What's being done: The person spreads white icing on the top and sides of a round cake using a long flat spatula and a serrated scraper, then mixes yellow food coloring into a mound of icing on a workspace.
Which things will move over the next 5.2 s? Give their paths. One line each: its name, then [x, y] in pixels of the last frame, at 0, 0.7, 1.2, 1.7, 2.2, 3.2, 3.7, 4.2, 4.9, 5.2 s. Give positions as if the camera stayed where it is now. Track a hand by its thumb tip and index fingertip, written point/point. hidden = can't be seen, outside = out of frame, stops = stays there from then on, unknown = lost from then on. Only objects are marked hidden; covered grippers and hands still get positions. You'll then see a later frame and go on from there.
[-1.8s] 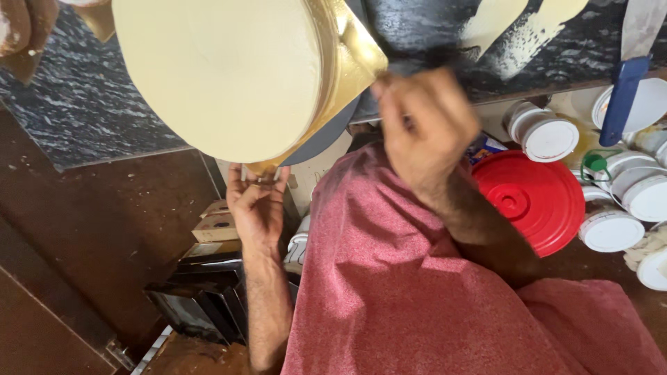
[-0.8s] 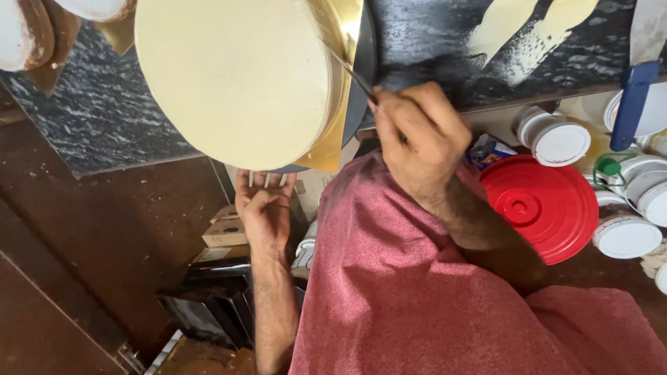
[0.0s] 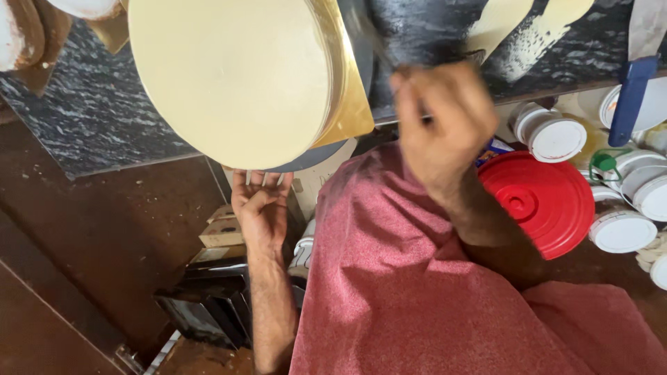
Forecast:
yellow iced cake on gold board: [238, 73] [234, 69] [234, 65] [233, 67] [240, 65] [242, 61] [242, 66] [245, 65] [247, 61] [241, 59]
dark round cake turntable: [356, 68] [334, 126] [344, 102] [356, 80] [365, 59] [346, 124] [360, 91] [366, 61] [338, 143] [344, 131]
long knife with dark handle: [375, 44] [378, 43] [381, 43] [379, 33] [392, 35] [369, 60] [358, 71] [356, 73] [362, 76] [357, 70]
right hand: [390, 90]/[398, 97] [383, 93]/[392, 99] [389, 81]/[396, 89] [402, 79]/[403, 86] [410, 72]/[419, 78] [406, 74]/[413, 83] [394, 82]/[398, 90] [387, 88]/[395, 94] [398, 86]/[405, 98] [387, 99]/[395, 97]

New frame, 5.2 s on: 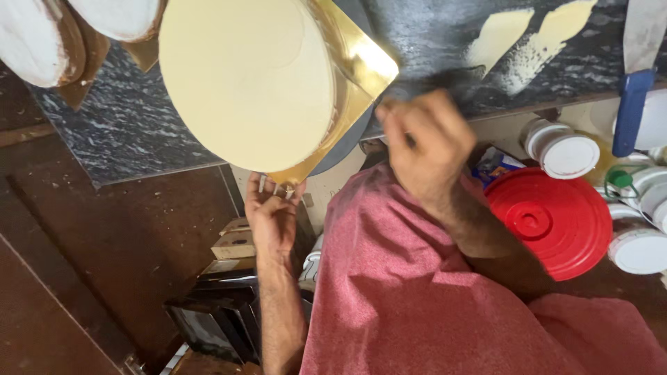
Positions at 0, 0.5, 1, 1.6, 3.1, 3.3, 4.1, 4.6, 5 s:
yellow iced cake on gold board: [252, 77] [245, 77] [305, 45] [284, 126] [132, 155] stops
dark round cake turntable: [344, 141] [345, 113] [325, 80] [302, 44] stops
long knife with dark handle: [360, 85] [400, 52] outside stops
left hand: [284, 201]/[264, 164] [282, 200]/[265, 166] [240, 131]/[259, 121] [245, 196]/[253, 172] [105, 244]/[115, 241] [116, 201]/[128, 193] [140, 223]/[149, 209] [128, 227]/[135, 212] [138, 116]/[131, 96]
right hand: [383, 111]/[389, 109] [394, 92]/[401, 98] [429, 73]/[448, 24] [455, 95]/[472, 64] [229, 103]/[213, 74] [213, 21]/outside [124, 68]/[116, 54] [198, 144]/[193, 149] outside

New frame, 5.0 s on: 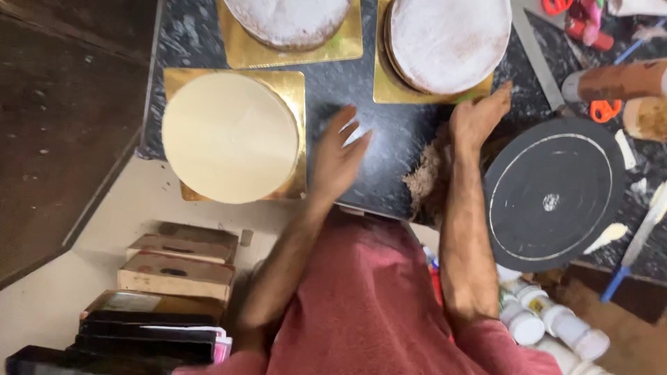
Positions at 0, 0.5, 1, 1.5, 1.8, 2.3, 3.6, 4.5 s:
white-topped brown cake on gold board: [446, 40] [427, 23] [464, 158] [462, 145] [467, 148] [509, 134] [441, 119] [474, 113]
blue-handled icing spatula: [638, 240] [638, 240] [638, 240] [662, 222] [664, 221] [562, 239] outside outside
left hand: [368, 137]/[352, 108] [355, 77]/[345, 68] [399, 179]/[395, 156] [408, 193]/[402, 195] [401, 181]/[407, 188] [439, 181]/[436, 179] [408, 162]/[395, 156] [422, 162]/[417, 149]
right hand: [471, 88]/[510, 72] [497, 75]/[486, 66] [523, 251]/[520, 233] [638, 282]/[659, 262] [644, 265]/[663, 255] [565, 299]/[559, 279] outside [650, 311]/outside

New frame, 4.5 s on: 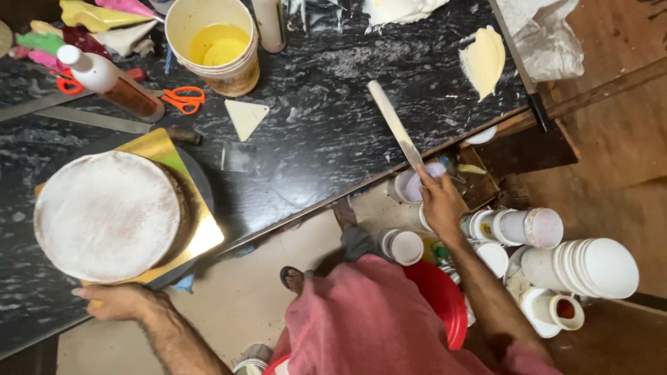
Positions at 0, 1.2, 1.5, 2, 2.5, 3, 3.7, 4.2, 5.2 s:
white-topped brown cake on gold board: [110, 217] [126, 213] [116, 209] [112, 204] [122, 205] [127, 202] [121, 200] [113, 197] [104, 204]
blue-handled icing spatula: [398, 130] [393, 112] [432, 98] [460, 66] [393, 11] [407, 86] [407, 117] [383, 140] [438, 142]
left hand: [76, 293]/[99, 274] [90, 325]/[102, 308] [69, 306]/[95, 288] [78, 304]/[103, 288] [86, 321]/[104, 309] [85, 312]/[97, 302] [88, 295]/[103, 277] [76, 294]/[99, 274] [300, 164]/[289, 158]
right hand: [422, 193]/[421, 170] [421, 134]/[412, 124] [435, 167]/[443, 140] [488, 127]/[489, 101] [398, 25]/outside [431, 106]/[422, 110] [427, 158]/[425, 146] [399, 170]/[393, 154] [456, 173]/[448, 151]

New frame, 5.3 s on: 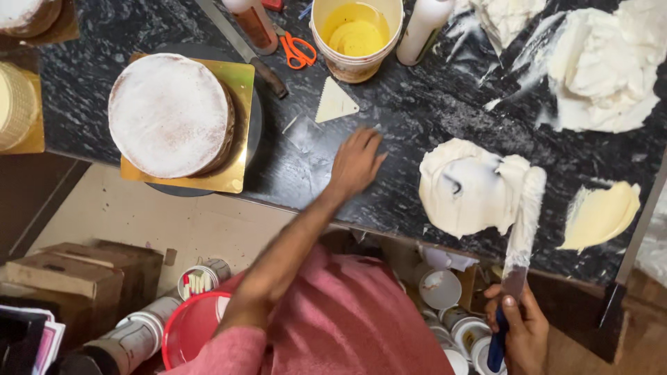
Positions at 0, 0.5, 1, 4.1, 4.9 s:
blue-handled icing spatula: [518, 255] [533, 257] [527, 310] [518, 251] [466, 123]
white food coloring bottle: [424, 31] [424, 31] [452, 82] hidden hidden
white tub of yellow liquid: [355, 36] [355, 36] [355, 36] [355, 36] [394, 55]
left hand: [380, 156]/[375, 138] [429, 71]/[416, 42] [455, 85]/[459, 71] unknown
right hand: [505, 297]/[504, 278] [514, 295]/[516, 279] [492, 333]/[498, 323] [472, 294]/[493, 284] [471, 167]/[499, 128]

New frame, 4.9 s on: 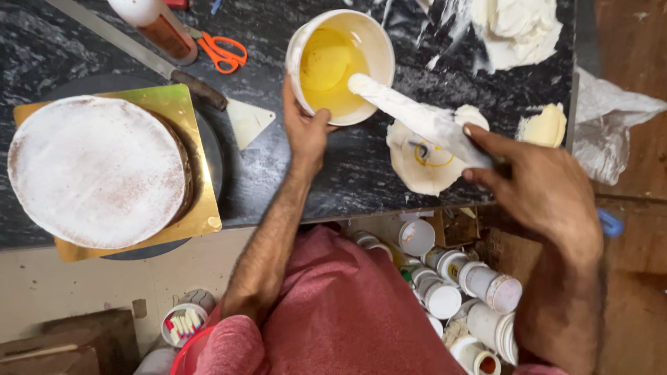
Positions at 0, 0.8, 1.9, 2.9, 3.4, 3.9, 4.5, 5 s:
blue-handled icing spatula: [443, 130] [520, 196] [444, 158] [403, 168] [440, 171] [411, 157] [405, 166] [376, 155]
white tub of yellow liquid: [340, 68] [358, 90] hidden [287, 61] stops
left hand: [326, 113]/[290, 72] [352, 115]/[317, 80] [293, 216]/[274, 197] [281, 233]/[262, 202] stops
right hand: [463, 174]/[473, 128] [524, 244]/[547, 212] [441, 206]/[449, 184] [404, 199]/[410, 183] [446, 217]/[449, 201] [400, 198]/[412, 183] [408, 198]/[412, 183] [383, 194]/[387, 178]

